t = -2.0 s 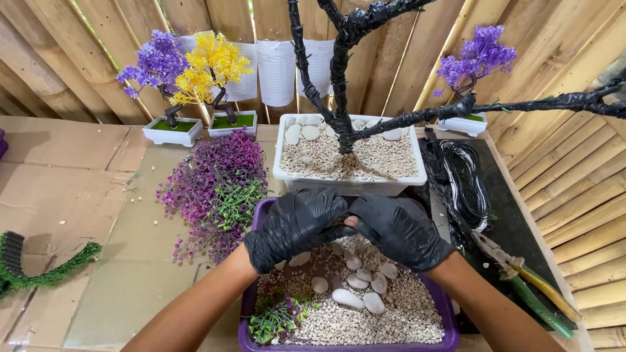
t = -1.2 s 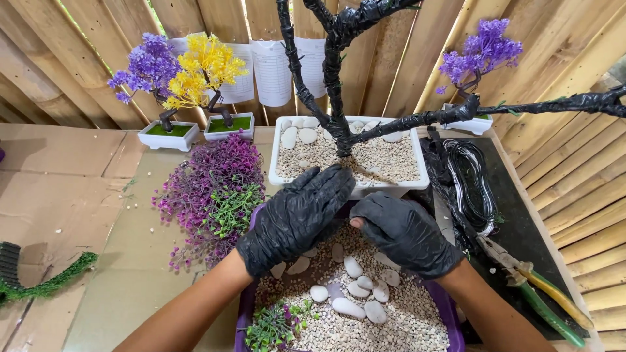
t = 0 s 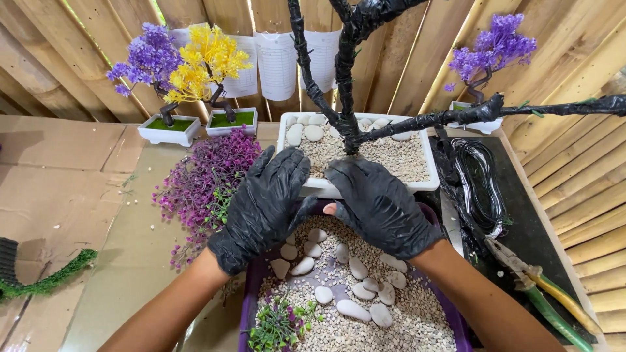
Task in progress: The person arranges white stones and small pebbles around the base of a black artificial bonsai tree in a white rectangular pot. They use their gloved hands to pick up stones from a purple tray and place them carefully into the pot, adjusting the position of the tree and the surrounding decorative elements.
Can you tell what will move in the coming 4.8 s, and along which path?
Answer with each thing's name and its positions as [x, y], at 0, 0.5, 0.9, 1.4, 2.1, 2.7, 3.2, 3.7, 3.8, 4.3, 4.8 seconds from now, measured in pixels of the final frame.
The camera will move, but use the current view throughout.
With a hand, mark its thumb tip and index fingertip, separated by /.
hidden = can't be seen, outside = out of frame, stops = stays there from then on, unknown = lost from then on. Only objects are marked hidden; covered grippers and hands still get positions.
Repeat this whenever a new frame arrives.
left hand: [316, 203]/[310, 161] [311, 199]/[306, 163] [301, 205]/[299, 170] [306, 201]/[303, 166] [360, 209]/[365, 172] [322, 207]/[319, 169] [311, 202]/[303, 164] [324, 200]/[325, 160] [325, 199]/[328, 159] [314, 193]/[310, 154] [315, 199]/[312, 163]
right hand: [322, 207]/[322, 166] [310, 208]/[309, 170] [302, 203]/[299, 164] [353, 203]/[352, 168] [371, 208]/[376, 169] [357, 208]/[362, 172] [338, 204]/[340, 172] [333, 201]/[337, 170] [333, 204]/[338, 173] [338, 196]/[342, 170] [343, 192]/[347, 174]

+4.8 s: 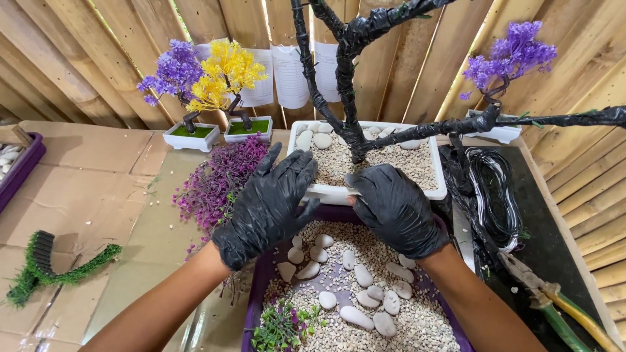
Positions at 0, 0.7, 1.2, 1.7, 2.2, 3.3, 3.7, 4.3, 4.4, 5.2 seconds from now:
left hand: [320, 202]/[317, 166] [350, 190]/[340, 144] [351, 205]/[357, 149] [347, 208]/[350, 138] [361, 191]/[354, 134] [354, 182]/[350, 135] [360, 182]/[351, 130] [371, 124]/[366, 105] [369, 125]/[361, 112] [354, 139]/[356, 130]
right hand: [347, 195]/[351, 178] [348, 194]/[350, 175] [347, 196]/[349, 176] [413, 138]/[421, 139] [372, 137]/[375, 135] [366, 143]/[371, 137] [383, 121]/[385, 120] [383, 111]/[397, 108] [403, 121]/[416, 120] [382, 152]/[382, 130]

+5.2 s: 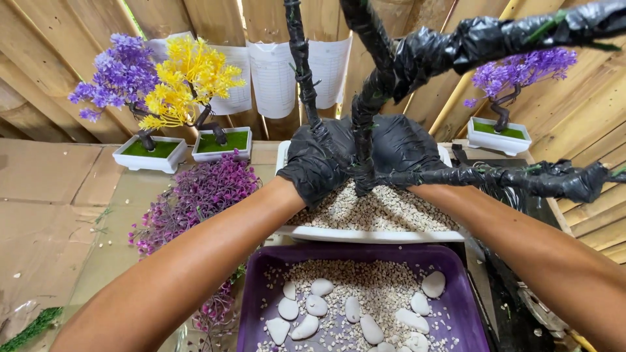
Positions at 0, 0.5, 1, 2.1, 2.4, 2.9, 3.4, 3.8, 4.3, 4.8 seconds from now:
left hand: [357, 150]/[359, 139] [363, 128]/[358, 141] [330, 126]/[314, 129] [333, 129]/[316, 103] [313, 146]/[309, 136] [349, 216]/[340, 162] [348, 216]/[339, 165] [355, 222]/[342, 160] [368, 214]/[360, 164] [365, 208]/[363, 159]
right hand: [380, 157]/[380, 132] [383, 141]/[384, 137] [350, 115]/[364, 122] [345, 144]/[342, 107] [350, 126]/[345, 104] [367, 169]/[361, 151] [371, 157]/[368, 147] [405, 135]/[394, 121] [407, 156]/[399, 155] [419, 158]/[402, 154]

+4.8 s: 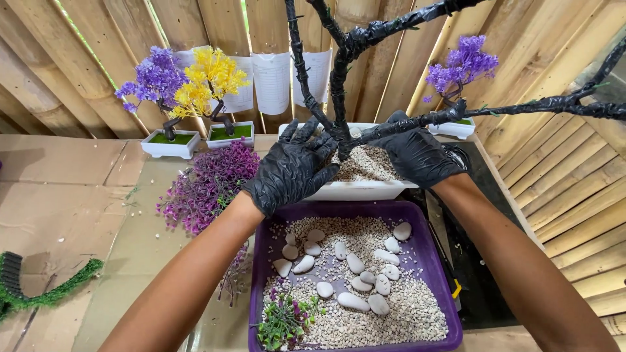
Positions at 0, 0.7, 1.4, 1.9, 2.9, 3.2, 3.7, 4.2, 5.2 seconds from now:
right hand: [381, 141]/[369, 140] [390, 142]/[376, 138] [387, 139]/[393, 138] [385, 139]/[390, 140] [356, 140]/[363, 139] [349, 139]/[357, 134] [348, 142]/[358, 142] [359, 138]/[359, 137] [345, 134]/[353, 133]

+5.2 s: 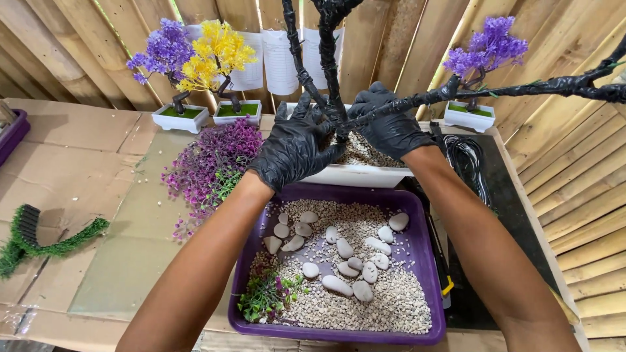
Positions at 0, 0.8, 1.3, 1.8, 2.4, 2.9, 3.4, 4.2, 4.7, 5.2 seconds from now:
left hand: [345, 152]/[342, 118] [343, 155]/[341, 115] [342, 151]/[339, 103] [299, 122]/[303, 93] [302, 152]/[309, 125] [316, 154]/[317, 127] [315, 149]/[315, 109] [300, 158]/[298, 119] [302, 159]/[293, 113] [304, 160]/[299, 124]
right hand: [349, 118]/[357, 117] [378, 114]/[382, 103] [400, 235]/[389, 222] [390, 212]/[388, 204] [384, 212]/[384, 201] [387, 213]/[387, 203] [383, 211]/[383, 201] [381, 214]/[381, 201] [378, 214]/[380, 202] [377, 214]/[383, 207]

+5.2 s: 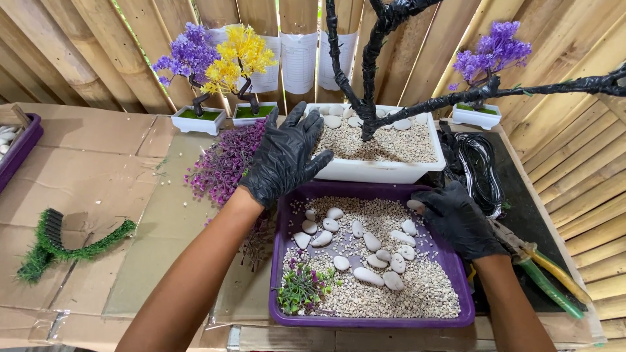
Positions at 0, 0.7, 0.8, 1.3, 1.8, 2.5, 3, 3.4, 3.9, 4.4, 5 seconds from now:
left hand: [333, 154]/[325, 120] [326, 236]/[320, 223] [324, 239]/[322, 216] [328, 241]/[319, 224] [333, 229]/[325, 229] [328, 229]/[324, 214] [325, 220]/[320, 221] [328, 232]/[327, 218] [330, 229]/[330, 218] [324, 232]/[324, 223] [321, 235]/[317, 230]
right hand: [402, 204]/[406, 197] [351, 220]/[349, 212] [342, 217]/[337, 209] [367, 222]/[362, 202] [618, 305]/[605, 261] [443, 257]/[429, 248] [373, 231]/[363, 214] [357, 220]/[357, 225] [392, 218]/[394, 213] [338, 238]/[335, 216] [337, 216]/[336, 212]

